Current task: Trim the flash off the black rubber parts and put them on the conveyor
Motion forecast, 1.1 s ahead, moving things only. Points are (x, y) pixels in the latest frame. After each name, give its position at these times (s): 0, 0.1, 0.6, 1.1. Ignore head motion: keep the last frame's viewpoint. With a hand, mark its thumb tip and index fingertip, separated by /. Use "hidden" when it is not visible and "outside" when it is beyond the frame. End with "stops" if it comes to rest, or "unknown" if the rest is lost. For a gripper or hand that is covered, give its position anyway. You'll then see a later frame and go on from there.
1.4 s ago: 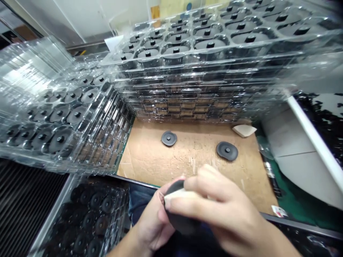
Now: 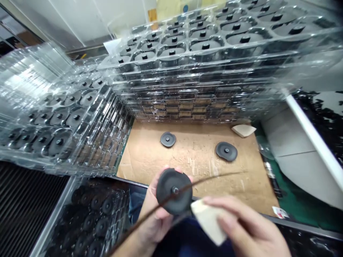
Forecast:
cream wedge-shaped sponge: (210, 220) (222, 202) (209, 197) (206, 198)
left hand: (173, 207)/(166, 169) (171, 204)/(166, 169) (158, 200)/(166, 170) (162, 191)/(168, 168)
right hand: (212, 213)/(200, 206) (224, 195)/(214, 185) (210, 192)/(202, 183) (207, 193)/(199, 184)

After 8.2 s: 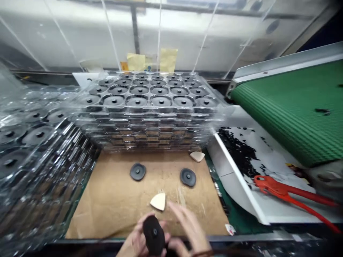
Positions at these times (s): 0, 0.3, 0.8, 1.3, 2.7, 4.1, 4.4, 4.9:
black oval rubber part: (154, 234) (116, 222) (120, 213) (122, 212) (121, 215) (142, 249) (144, 242) (143, 232)
cream wedge-shaped sponge: (159, 202) (155, 204) (141, 205) (128, 218) (161, 237) (163, 212) (177, 218) (171, 223)
left hand: (136, 233)/(146, 212) (103, 228)/(114, 208) (115, 219)/(115, 205) (117, 219)/(118, 205) (115, 221)/(116, 202) (146, 253)/(151, 216) (133, 254)/(147, 214) (130, 236)/(143, 210)
right hand: (171, 228)/(168, 203) (158, 208)/(155, 197) (141, 207)/(138, 205) (130, 213)/(125, 215) (159, 236)/(156, 231) (173, 217)/(162, 207) (177, 215)/(172, 207) (171, 222)/(166, 213)

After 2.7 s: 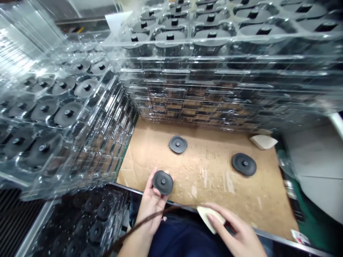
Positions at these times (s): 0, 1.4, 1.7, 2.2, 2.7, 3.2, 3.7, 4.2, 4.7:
black oval rubber part: (163, 183) (223, 250) (222, 241) (206, 218) (192, 202) (195, 209) (203, 234) (202, 238) (213, 249)
cream wedge-shaped sponge: (211, 218) (247, 212) (238, 209) (221, 208) (216, 204) (239, 209) outside outside (246, 256)
left hand: (160, 187)/(156, 169) outside/(223, 208) outside/(212, 201) (194, 220)/(200, 192) (181, 199)/(189, 190) (188, 215)/(188, 184) (208, 248)/(194, 198) (212, 254)/(195, 201) outside/(201, 207)
right hand: (206, 214)/(199, 207) (257, 219)/(243, 203) (237, 206)/(225, 193) (221, 206)/(211, 194) (215, 211)/(210, 189) (238, 202)/(225, 192) (233, 240)/(220, 227) (235, 246)/(219, 230) (242, 256)/(223, 236)

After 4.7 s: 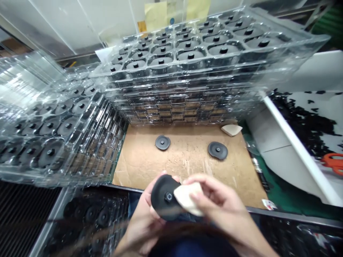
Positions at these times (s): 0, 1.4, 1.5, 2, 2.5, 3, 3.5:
black oval rubber part: (168, 198) (172, 195) (174, 193) (176, 204) (172, 185) (170, 194) (180, 209)
cream wedge-shaped sponge: (189, 198) (170, 204) (168, 204) (202, 175) (200, 189) (177, 207) (178, 183)
left hand: (172, 206)/(165, 176) (177, 193)/(177, 176) (179, 201)/(176, 177) (178, 207)/(179, 180) (161, 185)/(171, 172) (172, 197)/(168, 175) (176, 209)/(179, 180)
right hand: (186, 199)/(181, 194) (179, 195)/(164, 186) (184, 208)/(168, 201) (199, 174)/(192, 168) (201, 192)/(196, 181) (175, 205)/(160, 200) (195, 202)/(175, 195)

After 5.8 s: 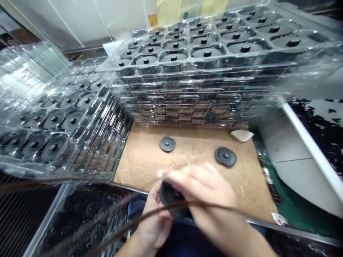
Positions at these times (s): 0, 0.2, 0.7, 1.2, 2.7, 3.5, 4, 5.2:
black oval rubber part: (175, 198) (167, 187) (174, 186) (170, 206) (179, 198) (179, 190) (188, 228) (189, 219)
cream wedge-shaped sponge: (162, 174) (194, 182) (159, 190) (185, 213) (223, 220) (166, 199) hidden hidden
left hand: (171, 206)/(172, 173) (157, 198)/(164, 169) (167, 196)/(170, 174) (164, 216)/(171, 182) (177, 216)/(172, 176) (179, 206)/(181, 185) (190, 218)/(197, 207) (182, 211)/(195, 192)
right hand: (186, 186)/(170, 178) (194, 182)/(187, 175) (181, 205)/(165, 188) (194, 214)/(173, 204) (222, 216)/(211, 202) (185, 213)/(167, 194) (196, 203)/(177, 199) (197, 205)/(187, 194)

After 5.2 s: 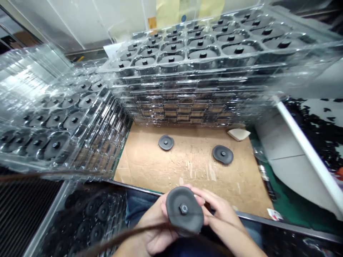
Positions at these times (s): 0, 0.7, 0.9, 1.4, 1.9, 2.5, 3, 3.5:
black oval rubber part: (184, 211) (182, 204) (180, 203) (180, 201) (181, 199) (172, 184) (174, 190) (186, 205)
cream wedge-shaped sponge: hidden (202, 201) (202, 199) (201, 192) (172, 198) (194, 193) (180, 213) (185, 189)
left hand: (178, 203)/(191, 187) (165, 201)/(185, 185) (163, 201)/(183, 182) (167, 201)/(181, 182) (176, 209)/(173, 174) (166, 189)/(171, 169) (181, 202)/(178, 175) (176, 214)/(184, 182)
right hand: (194, 200)/(184, 190) (196, 199)/(186, 190) (197, 199)/(187, 190) (205, 193)/(196, 183) (204, 207)/(185, 190) (199, 187)/(193, 182) (182, 204)/(164, 197) (203, 205)/(183, 198)

